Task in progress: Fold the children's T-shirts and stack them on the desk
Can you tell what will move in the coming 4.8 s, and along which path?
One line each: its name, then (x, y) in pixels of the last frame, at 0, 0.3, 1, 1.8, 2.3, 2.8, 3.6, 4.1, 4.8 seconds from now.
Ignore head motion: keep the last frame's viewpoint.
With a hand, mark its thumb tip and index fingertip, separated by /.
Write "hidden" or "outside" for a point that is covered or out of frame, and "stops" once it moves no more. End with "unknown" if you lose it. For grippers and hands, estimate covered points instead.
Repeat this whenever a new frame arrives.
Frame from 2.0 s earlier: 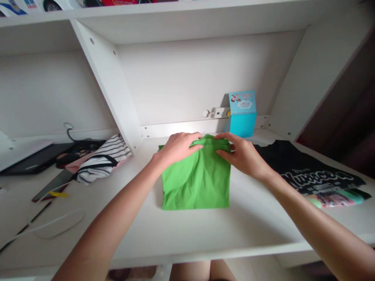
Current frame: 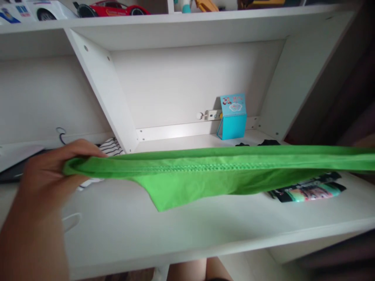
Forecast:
green T-shirt: hidden (210, 192) (189, 181) (196, 205) (195, 196) (189, 184) (189, 185) (189, 189) (189, 191)

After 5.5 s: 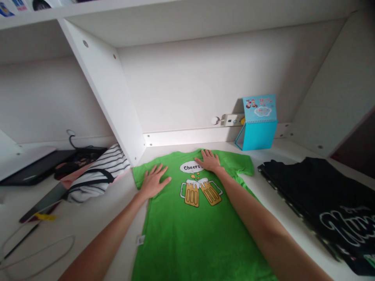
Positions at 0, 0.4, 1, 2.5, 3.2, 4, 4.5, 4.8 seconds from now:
green T-shirt: (202, 212) (202, 213) (202, 213) (202, 214) (205, 209) (203, 207) (208, 220) (205, 223)
right hand: (195, 158)/(202, 150) (195, 157)/(203, 150) (195, 157)/(203, 149) (225, 181)/(226, 167) unknown

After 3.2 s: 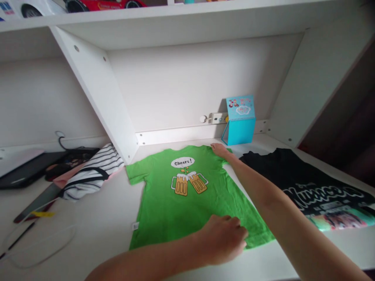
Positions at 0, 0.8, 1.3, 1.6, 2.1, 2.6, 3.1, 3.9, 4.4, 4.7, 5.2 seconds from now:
green T-shirt: (192, 195) (191, 196) (195, 205) (192, 207) (193, 205) (203, 211) (211, 207) (207, 209) (206, 207) (207, 207) (204, 212)
left hand: (243, 243)/(236, 241) (256, 248)/(252, 245) (180, 200)/(177, 179) (162, 179)/(163, 173) (139, 171)/(134, 171) unknown

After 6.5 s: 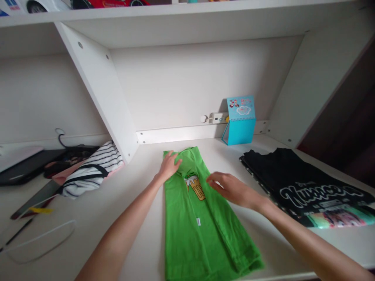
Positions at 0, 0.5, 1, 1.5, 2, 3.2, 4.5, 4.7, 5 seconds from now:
green T-shirt: (199, 207) (198, 202) (199, 204) (198, 210) (197, 215) (197, 198) (198, 187) (201, 209) (200, 196)
left hand: (180, 161)/(178, 155) (184, 166)/(173, 155) (178, 162)/(169, 154) (176, 160)/(170, 153) (193, 177)/(190, 165) (181, 172)/(176, 173) (162, 177)/(172, 167) (170, 213)/(181, 196) (222, 253)/(227, 225)
right hand: (209, 184)/(206, 186) (184, 161)/(190, 151) (184, 157)/(191, 149) (203, 216)/(197, 187) outside/(226, 232) (209, 167)/(206, 168) (229, 222)/(220, 212) (225, 227)/(214, 219) (220, 191)/(216, 185)

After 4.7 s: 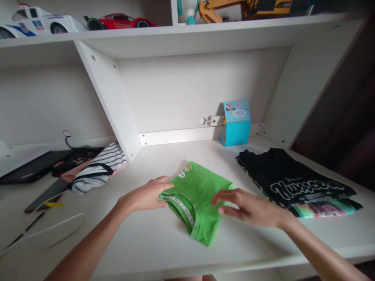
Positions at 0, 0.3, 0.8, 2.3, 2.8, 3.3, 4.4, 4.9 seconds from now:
green T-shirt: (198, 199) (198, 189) (205, 191) (291, 171) (290, 176) (286, 175) stops
white T-shirt with black stripes: (98, 169) (98, 169) (98, 169) (98, 169) (98, 169) (106, 160) (208, 124) (208, 107)
left hand: (171, 203)/(181, 189) (216, 235)/(221, 213) (204, 203)/(195, 178) (267, 172)/(259, 158) (215, 174)/(214, 162) (108, 168)/(106, 168) (192, 108)/(189, 112) (154, 108)/(156, 110)
right hand: (218, 212)/(209, 207) (216, 186)/(213, 181) (213, 196)/(212, 177) (302, 160)/(301, 156) (248, 156)/(252, 154) (261, 149)/(262, 147) (230, 70)/(227, 70) unknown

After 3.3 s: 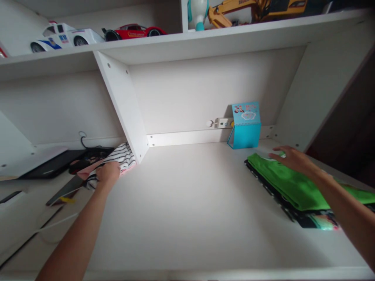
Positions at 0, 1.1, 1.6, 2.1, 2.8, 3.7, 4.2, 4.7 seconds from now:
white T-shirt with black stripes: (117, 160) (219, 128) (220, 109) (208, 155) (198, 206) (195, 196) (197, 191) (199, 198)
left hand: (119, 168)/(118, 168) (201, 113)/(198, 116) (164, 112)/(165, 114) (121, 83)/(112, 81) (176, 178)/(173, 167) unknown
right hand: (272, 154)/(274, 152) (241, 76)/(237, 75) unknown

